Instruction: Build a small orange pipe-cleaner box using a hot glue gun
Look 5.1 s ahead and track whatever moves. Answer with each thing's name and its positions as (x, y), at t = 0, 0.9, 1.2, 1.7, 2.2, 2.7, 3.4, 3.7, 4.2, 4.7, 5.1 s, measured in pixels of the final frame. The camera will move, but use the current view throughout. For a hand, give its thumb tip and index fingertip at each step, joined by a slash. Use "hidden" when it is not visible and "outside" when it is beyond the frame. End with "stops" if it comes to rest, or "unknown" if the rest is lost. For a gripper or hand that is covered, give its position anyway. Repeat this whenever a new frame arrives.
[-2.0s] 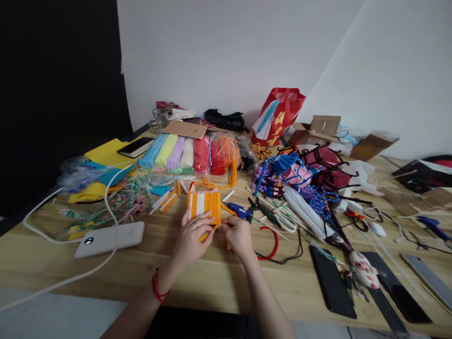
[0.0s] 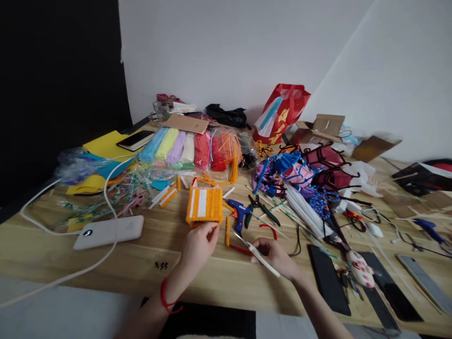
white-handled scissors: (258, 256) (235, 242) (234, 243) (235, 243) (250, 256) (277, 241) (279, 242) (283, 244) stops
short orange pipe-cleaner piece: hidden hidden hidden (206, 236) (198, 237) (202, 227) (191, 238) (194, 240) (197, 243) (195, 242) (188, 236)
left hand: (216, 229)/(219, 229) (202, 237)/(203, 244) (201, 237)/(202, 244) (201, 240)/(203, 245) (204, 237)/(204, 236) (211, 223)/(206, 214) (192, 231)/(198, 216) (204, 237)/(208, 234) (218, 240)/(221, 238) (210, 233)/(211, 237) (197, 228)/(198, 234)
right hand: (248, 263)/(253, 256) (229, 252)/(231, 248) (226, 251)/(232, 249) (226, 249)/(236, 246) (245, 269)/(248, 257) (274, 241)/(278, 241) (283, 237)/(284, 237) (263, 235)/(263, 245) (218, 242)/(216, 247) (215, 236)/(213, 244) (216, 235)/(217, 238)

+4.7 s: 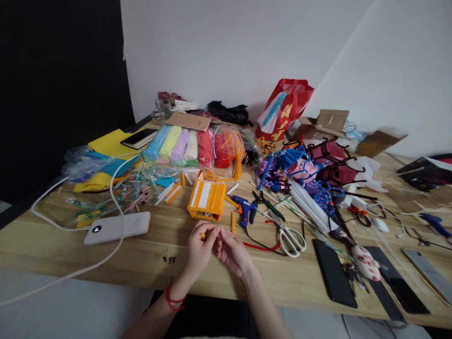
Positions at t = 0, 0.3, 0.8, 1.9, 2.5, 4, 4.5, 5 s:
orange and white pipe-cleaner box: (207, 199) (207, 199) (207, 199) (216, 195) (210, 184) (212, 190) stops
blue hot glue gun: (244, 207) (244, 207) (244, 207) (244, 207) (244, 207) (258, 208) (247, 214) (247, 212)
small white pipe-cleaner figure: hidden hidden hidden (203, 216) (199, 220) (210, 217) (212, 214) (213, 214)
short orange pipe-cleaner piece: (203, 235) (195, 230) (185, 225) (163, 213) stops
left hand: (217, 228)/(218, 231) (203, 223)/(205, 229) (187, 225)/(190, 218) (204, 218)/(198, 198) (200, 225)/(200, 218) (207, 221)/(206, 216) (208, 218)/(206, 216) (209, 217)/(207, 216)
right hand: (221, 230)/(220, 238) (223, 229)/(223, 232) (226, 228)/(228, 233) (223, 206)/(221, 212) (211, 195)/(212, 197) (250, 216)/(255, 218) (243, 222)/(249, 227) (244, 222)/(245, 220)

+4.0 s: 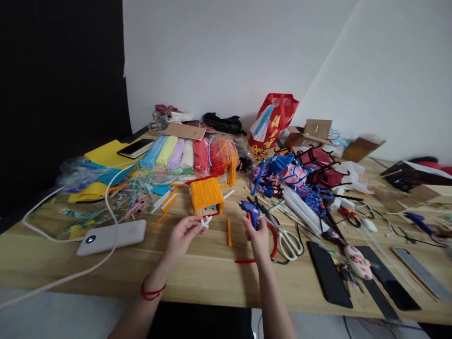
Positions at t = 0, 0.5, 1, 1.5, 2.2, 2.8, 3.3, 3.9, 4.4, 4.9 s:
blue hot glue gun: (251, 211) (241, 217) (240, 216) (239, 217) (244, 213) (241, 213) stops
small white pipe-cleaner figure: (206, 222) (208, 219) (208, 219) (209, 218) (203, 219) (208, 221) (205, 223) (221, 221) (222, 221) (221, 208)
left hand: (203, 226)/(202, 222) (204, 222)/(202, 221) (205, 222)/(203, 221) (205, 221)/(204, 220) (202, 223)/(197, 221) (207, 225)/(197, 223) (208, 228)/(195, 232) (196, 203)/(190, 184) (200, 206)/(195, 195) (205, 202)/(197, 200)
right hand: (245, 220)/(250, 222) (238, 226)/(244, 231) (240, 226)/(240, 224) (238, 227)/(240, 227) (242, 219)/(248, 216) (210, 230)/(206, 223) (208, 231)/(204, 226) (226, 220)/(226, 220) (227, 219)/(227, 220) (226, 206)/(226, 211)

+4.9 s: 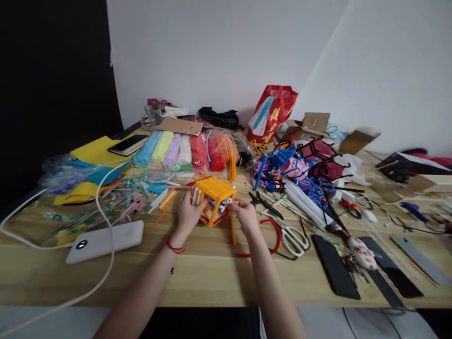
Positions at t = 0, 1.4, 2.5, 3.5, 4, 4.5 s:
left hand: (206, 198)/(198, 197) (216, 203)/(204, 193) stops
right hand: (229, 202)/(229, 207) (228, 203)/(230, 202) (225, 203)/(232, 201) (226, 206)/(237, 199) (235, 209)/(235, 211) (221, 218)/(222, 215)

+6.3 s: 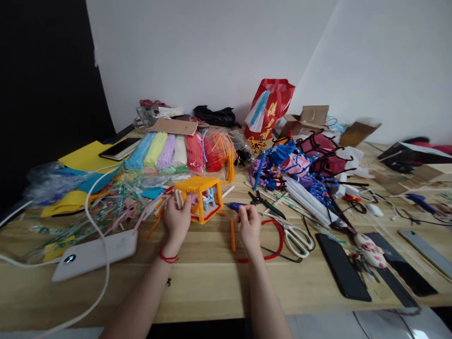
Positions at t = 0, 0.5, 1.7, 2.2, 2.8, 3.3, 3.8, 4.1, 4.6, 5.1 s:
left hand: (189, 196)/(183, 198) (198, 204)/(182, 201) (216, 222)/(218, 221) (215, 221)/(213, 223) (205, 217)/(204, 219) (204, 214)/(207, 210) (211, 218)/(213, 213) (210, 218)/(212, 212) (209, 220)/(213, 214) (210, 220)/(212, 218)
right hand: (242, 205)/(241, 214) (228, 212)/(228, 215) (221, 221)/(225, 226) (219, 222)/(222, 226) (223, 218)/(217, 217) (226, 211)/(227, 220) (220, 215)/(215, 215) (219, 216)/(214, 214) (218, 216)/(212, 217) (215, 217)/(212, 218)

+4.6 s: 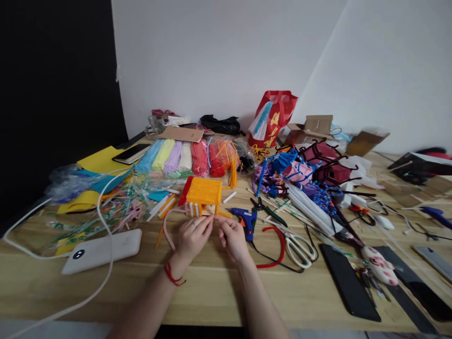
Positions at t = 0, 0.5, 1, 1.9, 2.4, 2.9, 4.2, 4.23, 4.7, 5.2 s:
orange and white pipe-cleaner box: (203, 195) (203, 195) (203, 195) (203, 195) (203, 195) (203, 195) (181, 199) (179, 198) (184, 204) (193, 206)
left hand: (209, 223)/(214, 217) (210, 223)/(213, 221) (212, 216)/(214, 219) (212, 216)/(207, 234) (211, 219)/(208, 232) (209, 214)/(208, 226) (169, 205)/(170, 213) (167, 204)/(168, 214) (161, 210)/(167, 212) (169, 201)/(171, 198)
right hand: (218, 219)/(212, 220) (215, 220)/(212, 221) (220, 215)/(221, 223) (210, 224)/(212, 230) (211, 225)/(212, 234) (223, 217)/(222, 229) (204, 221)/(199, 227) (205, 220)/(199, 228) (216, 213)/(204, 217) (209, 222)/(210, 214)

